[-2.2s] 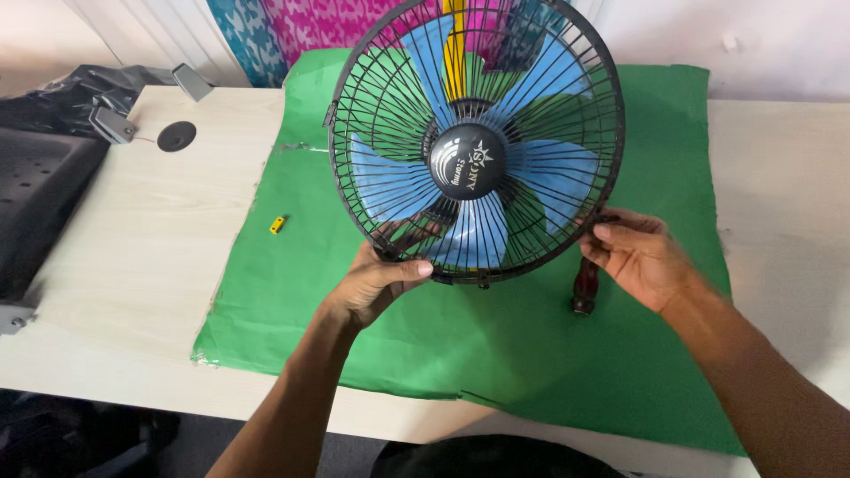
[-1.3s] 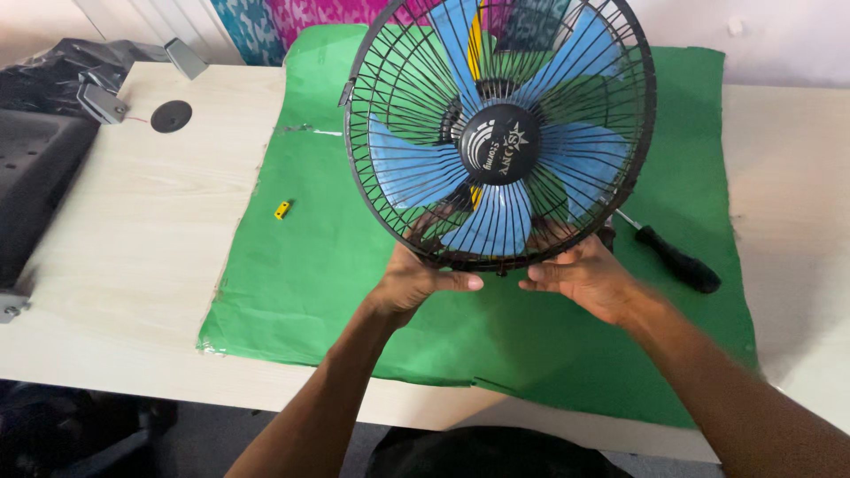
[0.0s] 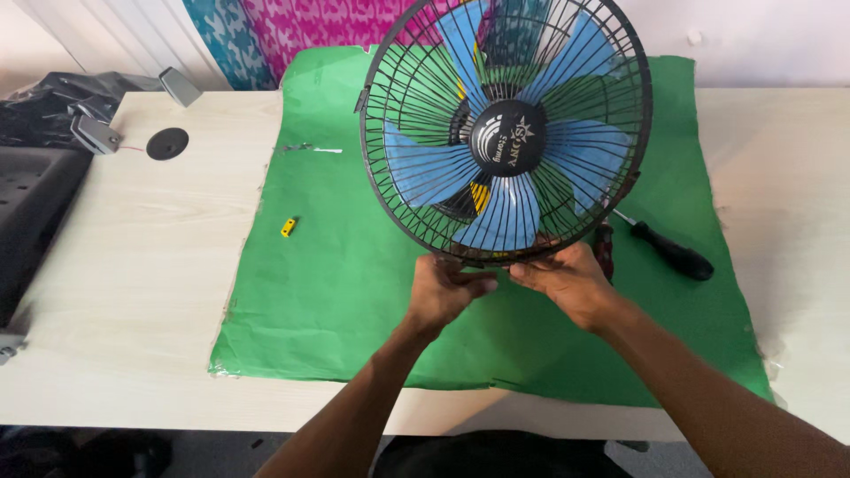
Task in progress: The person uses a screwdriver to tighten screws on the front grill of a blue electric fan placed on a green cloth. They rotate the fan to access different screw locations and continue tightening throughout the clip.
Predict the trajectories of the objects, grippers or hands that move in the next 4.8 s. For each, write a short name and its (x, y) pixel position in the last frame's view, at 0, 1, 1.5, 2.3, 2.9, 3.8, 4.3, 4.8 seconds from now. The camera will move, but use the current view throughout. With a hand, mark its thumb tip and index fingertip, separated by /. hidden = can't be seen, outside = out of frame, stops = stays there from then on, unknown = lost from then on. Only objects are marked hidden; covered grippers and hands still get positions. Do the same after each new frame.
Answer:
blue-bladed fan with black grill: (507, 137) (512, 142) (512, 141) (512, 141) (514, 134) (518, 123) (524, 124) (523, 129)
small yellow plastic clip: (288, 227) (288, 227) (307, 223) (491, 301) (563, 300) (529, 279) (528, 275) (528, 271)
left hand: (488, 281)/(486, 252) (287, 240)/(291, 229) (310, 223)/(307, 222) (486, 318)/(461, 269) (511, 270)/(510, 256) (521, 259)/(522, 253) (523, 274)/(527, 256) (520, 269)/(513, 258)
right hand: (513, 269)/(507, 250) (510, 278)/(510, 257) (512, 294)/(515, 268) (505, 305)/(501, 295) (575, 301)/(566, 290) (538, 275)/(532, 267) (534, 270)/(529, 266) (573, 246)/(577, 236)

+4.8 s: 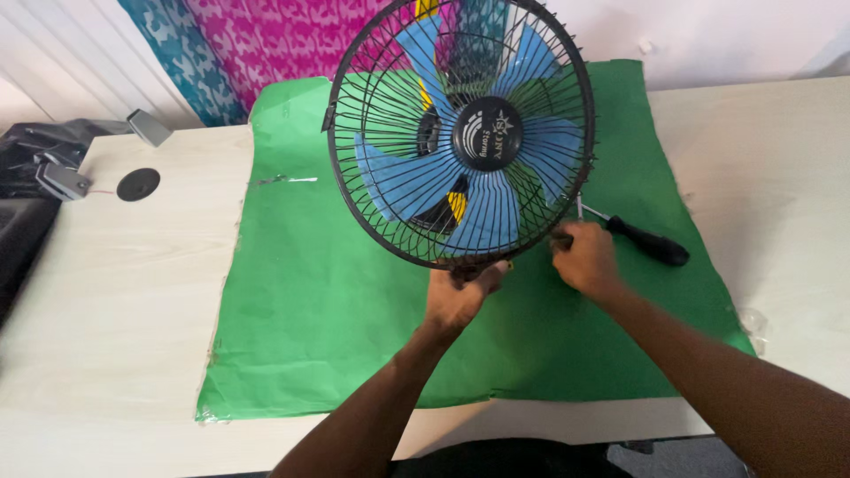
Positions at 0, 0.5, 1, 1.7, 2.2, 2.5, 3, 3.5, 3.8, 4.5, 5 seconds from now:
right hand: (551, 241)/(553, 231) (531, 255)/(526, 249) (528, 268)/(525, 259) (516, 265)/(510, 259) (517, 262)/(504, 267) (534, 255)/(526, 259) (574, 231)/(573, 223) (561, 205)/(556, 201) (577, 205)/(579, 212) (537, 275)/(533, 278) (541, 278)/(532, 279)

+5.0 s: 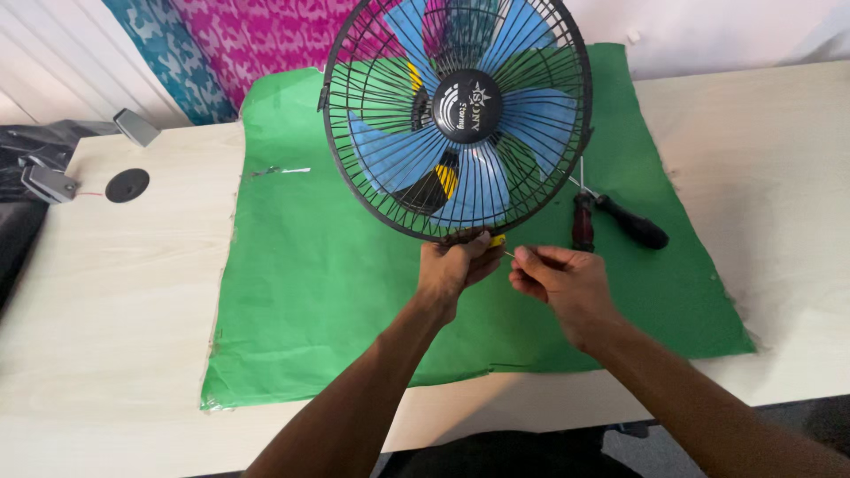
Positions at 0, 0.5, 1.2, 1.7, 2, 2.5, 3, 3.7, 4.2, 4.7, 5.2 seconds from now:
red-handled screwdriver: (582, 211) (582, 211) (582, 211) (582, 211) (575, 207) (582, 223) (621, 267) (575, 241) (566, 220) (567, 210) (614, 227)
left hand: (486, 234)/(490, 234) (480, 232)/(484, 231) (480, 257)/(483, 248) (497, 259)/(491, 236) (495, 257)/(482, 236) (497, 270)/(478, 246) (525, 266)/(525, 264) (449, 279)/(416, 247) (448, 278)/(415, 244) (449, 277)/(416, 240) (489, 282)/(477, 275)
right hand: (521, 254)/(514, 256) (496, 250)/(495, 243) (493, 242)/(503, 239) (532, 230)/(533, 229) (565, 232)/(592, 209) (570, 247)/(569, 245) (557, 250)/(554, 248) (543, 291)/(559, 260) (544, 288)/(567, 262) (547, 289)/(569, 265) (554, 244)/(558, 254)

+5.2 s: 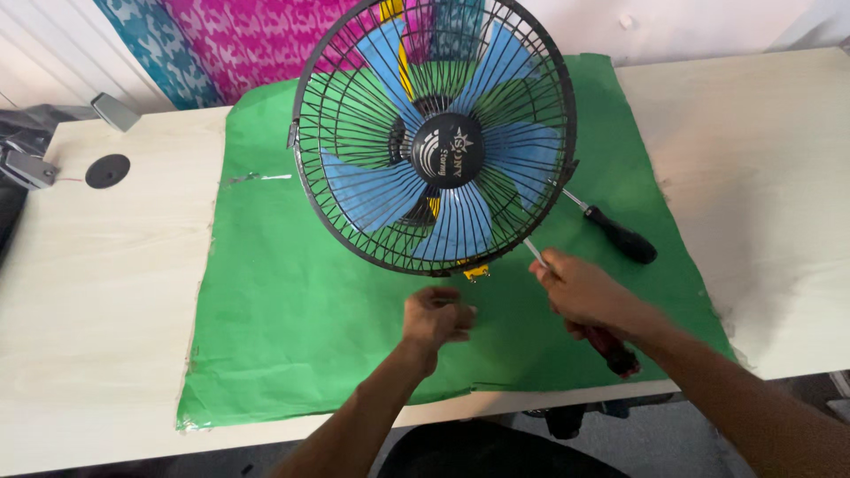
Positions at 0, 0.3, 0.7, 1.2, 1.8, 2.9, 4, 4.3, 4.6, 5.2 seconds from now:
red-handled screwdriver: (584, 319) (591, 357) (582, 368) (575, 375) (576, 377) (570, 384) (507, 290) (572, 365) stops
left hand: (469, 305)/(457, 294) (497, 291)/(502, 291) (494, 281)/(511, 287) (496, 280)/(507, 286) (492, 274)/(500, 284) (492, 270)/(497, 281) (495, 269)/(502, 278) (494, 269)/(500, 274) (498, 274)/(500, 280) (495, 262)/(493, 267)
right hand: (535, 270)/(540, 278) (535, 310)/(530, 332) (518, 311)/(522, 335) (515, 314)/(515, 332) (512, 311)/(518, 328) (499, 294)/(505, 318) (500, 297)/(513, 296) (502, 290)/(506, 319) (499, 290)/(507, 315) (504, 284)/(504, 303)

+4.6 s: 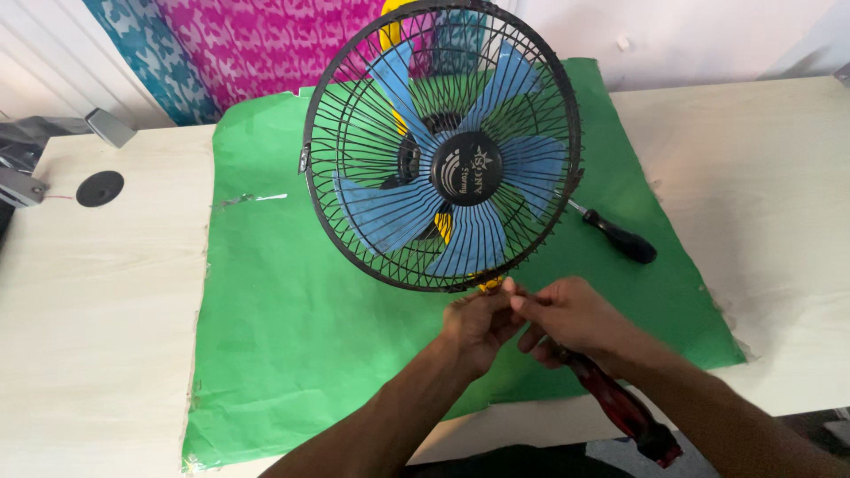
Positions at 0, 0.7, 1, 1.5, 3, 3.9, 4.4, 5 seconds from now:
red-handled screwdriver: (591, 376) (592, 372) (673, 383) (601, 378) (518, 296) (602, 404) (596, 383) (525, 296)
left hand: (511, 285)/(513, 291) (509, 274)/(507, 279) (512, 278)/(508, 276) (510, 281)/(500, 282) (493, 278)/(496, 275) stops
right hand: (515, 301)/(523, 326) (519, 295)/(519, 314) (520, 302)/(529, 304) (516, 299)/(519, 322) (521, 303)/(524, 305) (506, 309)/(520, 300) (509, 293)/(520, 314) (510, 298)/(517, 303)

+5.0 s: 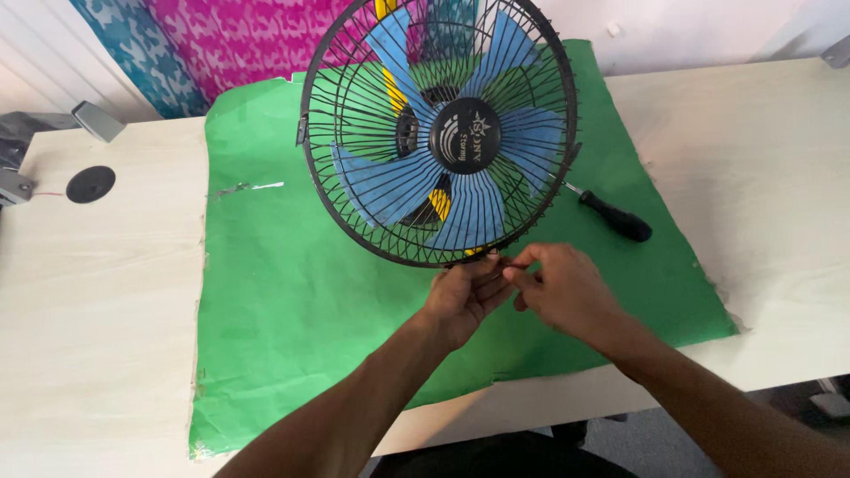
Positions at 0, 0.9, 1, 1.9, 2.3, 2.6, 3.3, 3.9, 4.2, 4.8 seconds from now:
blue-bladed fan with black grill: (465, 135) (462, 135) (460, 139) (458, 152) (461, 143) (458, 148) (460, 143) (460, 138) (464, 139) (459, 147)
red-handled screwdriver: (523, 274) (523, 272) (522, 271) (518, 267) (655, 345) (514, 271) (628, 312) (611, 321) (603, 325) (588, 334)

